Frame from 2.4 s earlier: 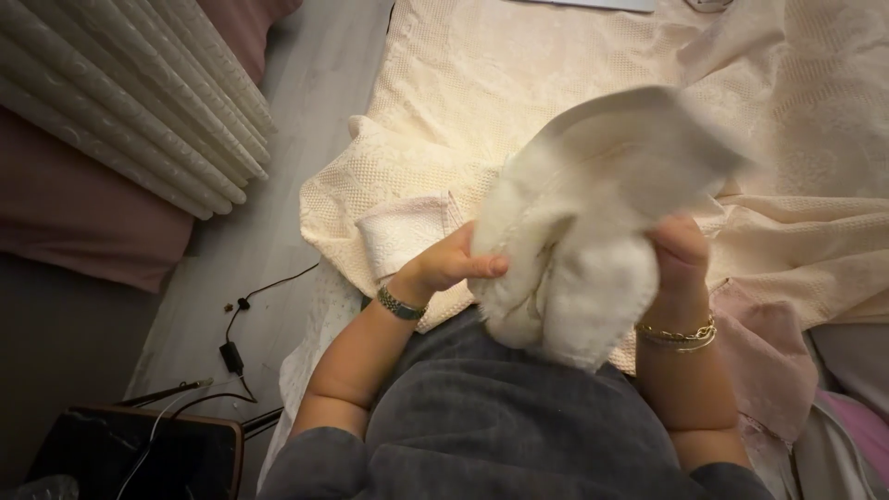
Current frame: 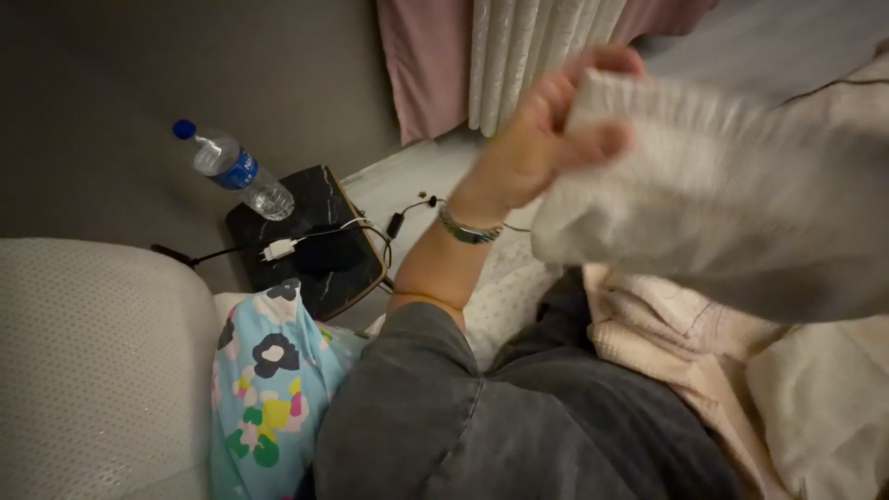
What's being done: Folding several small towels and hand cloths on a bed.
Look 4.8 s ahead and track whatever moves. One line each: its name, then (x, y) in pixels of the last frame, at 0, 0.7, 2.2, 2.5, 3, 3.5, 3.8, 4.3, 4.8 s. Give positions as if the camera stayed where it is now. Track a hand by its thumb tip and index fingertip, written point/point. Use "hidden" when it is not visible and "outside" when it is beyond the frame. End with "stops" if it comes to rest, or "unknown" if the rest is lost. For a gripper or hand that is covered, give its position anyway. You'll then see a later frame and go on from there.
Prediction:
white cloth with peach stripes and tag: (722, 201) (589, 173) (419, 178) hidden (505, 164) (528, 127) (498, 152) (457, 148) (482, 187)
left hand: (636, 152)/(651, 97) (520, 102)/(562, 116) (467, 143)/(461, 113) (516, 241)/(550, 189) (457, 118)/(538, 111) (553, 124)/(533, 52) (518, 88)/(475, 19) (549, 199)/(570, 121) (538, 176)/(519, 172)
right hand: (875, 295)/(858, 275) (755, 174)/(700, 182) (656, 202)/(683, 175) (566, 270)/(560, 224) (642, 139)/(633, 152) (670, 108)/(656, 85) (624, 151)/(669, 61) (615, 204)/(646, 104) (629, 207)/(660, 158)

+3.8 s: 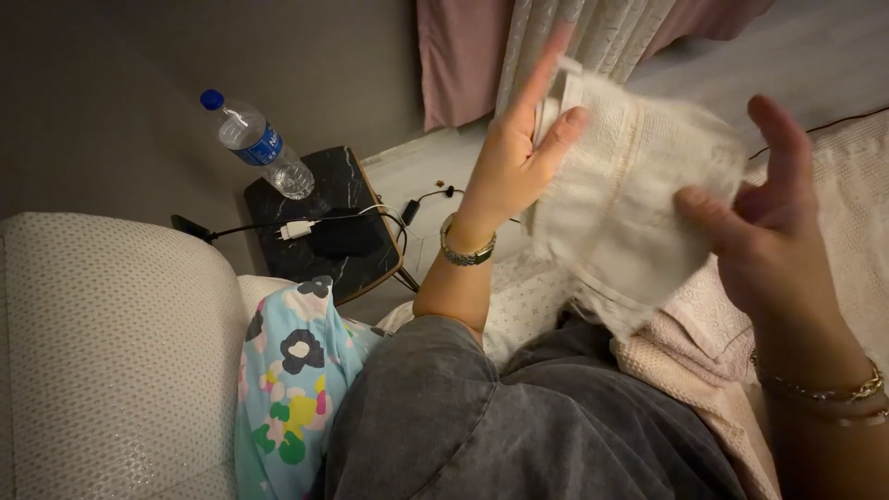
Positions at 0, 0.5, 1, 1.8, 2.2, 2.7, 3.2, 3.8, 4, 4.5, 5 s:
white cloth with peach stripes and tag: (632, 194) (642, 196) (635, 236) outside (851, 305) (804, 303) (839, 322) stops
cream terry towel: (807, 454) (807, 454) (807, 454) (807, 454) (807, 454) (807, 454) (800, 457) (785, 440) (795, 414) (852, 452) (796, 451)
left hand: (583, 117)/(554, 44) (594, 229)/(625, 156) (583, 205)/(563, 197) (728, 189)/(739, 155) (762, 275)/(746, 259) (713, 279)/(721, 231) (744, 360)/(777, 292) outside outside outside outside
right hand: (685, 195)/(740, 114) (666, 246)/(717, 153) (677, 250)/(714, 205) (878, 284)/(870, 239) (736, 363)/(754, 318) (763, 378)/(801, 357) (828, 435)/(855, 421) outside outside outside outside/(853, 487)

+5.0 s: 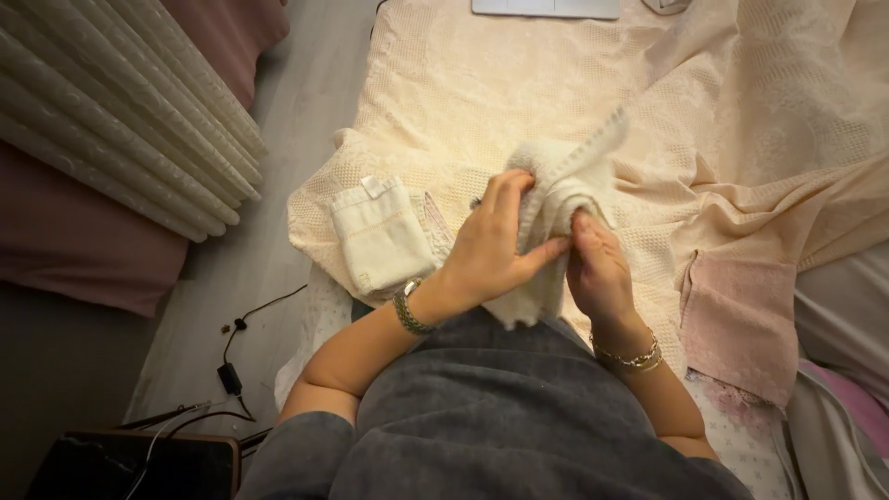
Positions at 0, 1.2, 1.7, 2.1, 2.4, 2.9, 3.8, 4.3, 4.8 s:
cream terry towel: (556, 215) (539, 232) (532, 262) (535, 266) (527, 267) (538, 237) (548, 244) (553, 210) (540, 205)
left hand: (562, 244)/(528, 175) (438, 183)/(450, 167) (504, 249)/(516, 230) (507, 248)/(518, 227) (499, 246)/(510, 223) (475, 236)/(478, 183) (501, 210)/(487, 205) (567, 259)/(577, 224) (550, 385)/(600, 366)
right hand: (585, 226)/(562, 228) (648, 222)/(654, 188) unknown

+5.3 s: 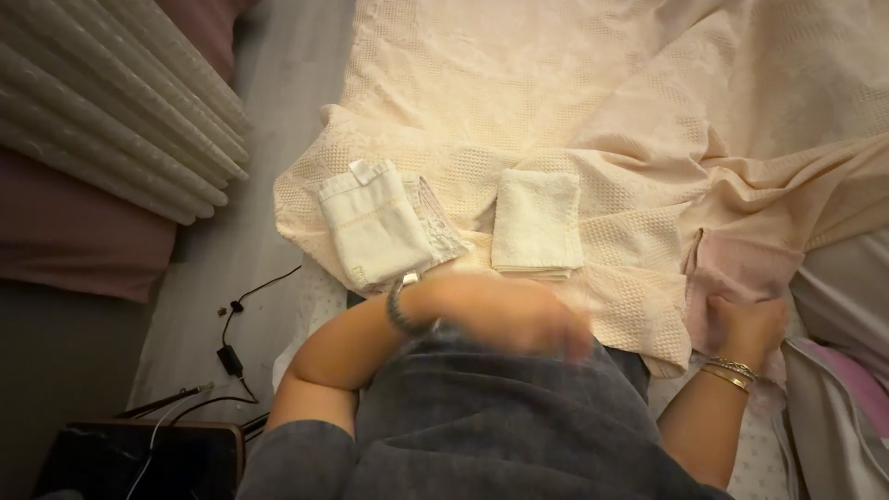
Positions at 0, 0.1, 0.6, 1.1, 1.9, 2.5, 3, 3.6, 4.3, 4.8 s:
dusty pink towel with lace trim: (743, 285) (744, 290) (763, 246) (586, 227) hidden (569, 363) (559, 363) (553, 330) (556, 256) (537, 250)
left hand: (543, 341)/(570, 340) (541, 273)/(551, 262) (581, 270)/(569, 201) (549, 209)/(551, 190) (449, 190)/(455, 159) (443, 282)/(459, 242) (444, 286)/(441, 264) (485, 245)/(489, 223) (418, 226)/(389, 189) (403, 285)/(398, 211)
right hand: (712, 295)/(777, 303) (721, 299)/(758, 307) (776, 267)/(782, 238) (596, 257)/(605, 200) (712, 214)/(687, 190) (657, 282)/(666, 229) (648, 311)/(648, 286) (615, 233)/(620, 234) (544, 241)/(544, 217) (526, 268)/(531, 236)

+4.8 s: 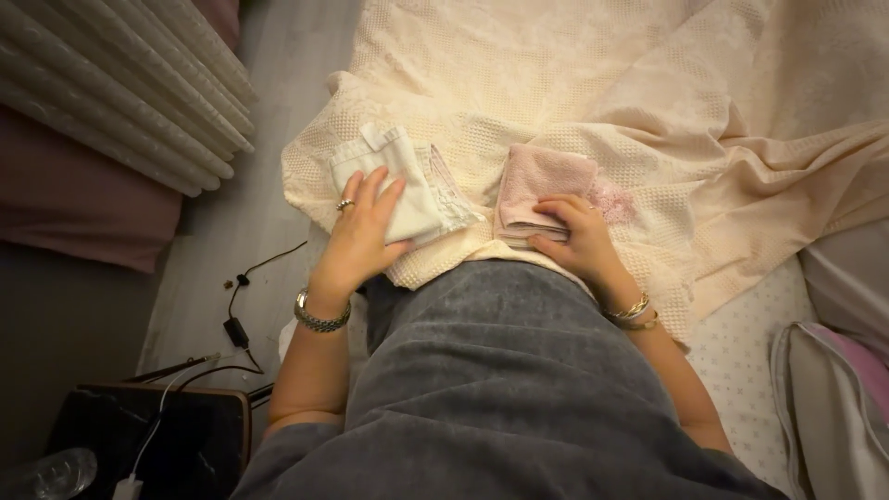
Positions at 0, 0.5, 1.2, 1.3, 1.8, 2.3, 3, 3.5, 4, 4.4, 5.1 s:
white cloth with peach stripes and tag: (393, 187) (408, 179) (544, 267) (541, 236) (537, 192) (549, 197) (528, 276) (524, 257) (530, 249) (540, 260) (552, 230)
dusty pink towel with lace trim: (549, 192) (572, 198) stops
left hand: (406, 257)/(402, 181) (400, 224)/(423, 179) (499, 237)/(514, 218) (511, 213)/(508, 179) (575, 272)/(543, 202) (519, 217)/(532, 209) (392, 200)/(434, 179) (419, 225)/(430, 211) (427, 237)/(418, 178) (409, 239)/(401, 223) (539, 304)/(554, 258)
right hand: (531, 242)/(537, 210) (532, 245)/(542, 215) (557, 233)/(587, 173) (566, 230)/(586, 181) (514, 286)/(515, 238) (574, 231)/(575, 198) (647, 245)/(614, 206) (640, 233)/(626, 213) (646, 264)/(665, 202) (648, 265)/(648, 246) (541, 284)/(577, 234)

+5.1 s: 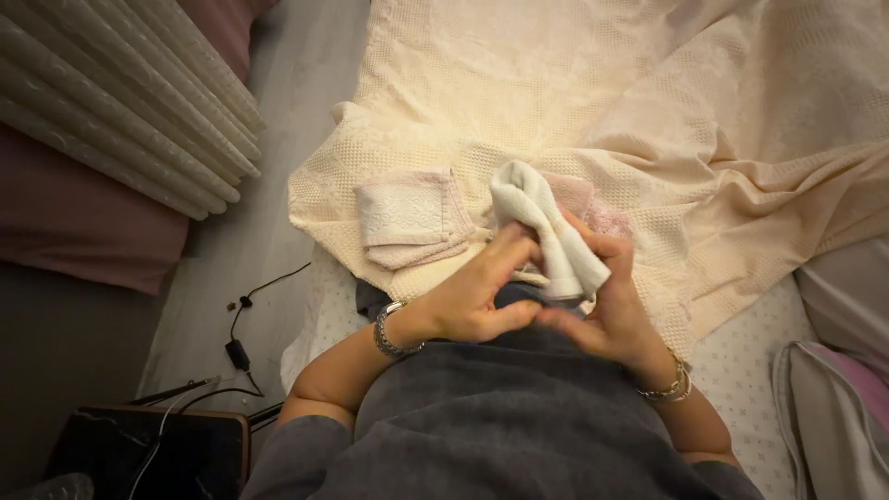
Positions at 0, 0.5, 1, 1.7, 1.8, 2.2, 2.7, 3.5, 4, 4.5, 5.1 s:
white cloth with peach stripes and tag: (546, 233) (610, 174) (566, 202) (570, 203) (570, 203) (570, 203) (570, 203) (570, 203) (570, 203) (570, 203) hidden
pale blush terry towel: (411, 217) (411, 217) (411, 217) (417, 203) (417, 201) (456, 223) (491, 254) (540, 239) (543, 229) (530, 263) (526, 238)
left hand: (537, 308)/(551, 263) (432, 222)/(412, 175) (414, 253)/(395, 189) (384, 218)/(387, 177) (376, 214)/(388, 178) (425, 198)/(428, 171) (442, 223)/(446, 197) (446, 199)/(465, 215) (435, 198)/(445, 190) (438, 245)/(432, 221) (469, 218)/(460, 184)
right hand: (539, 289)/(573, 239) (570, 230)/(584, 207) (549, 255)/(552, 232) (558, 253)/(565, 234) (558, 253)/(564, 233) (503, 269)/(525, 190) (546, 251)/(536, 230) (635, 229)/(607, 201) (659, 235)/(642, 208) (614, 288)/(630, 210) (591, 217)/(589, 204)

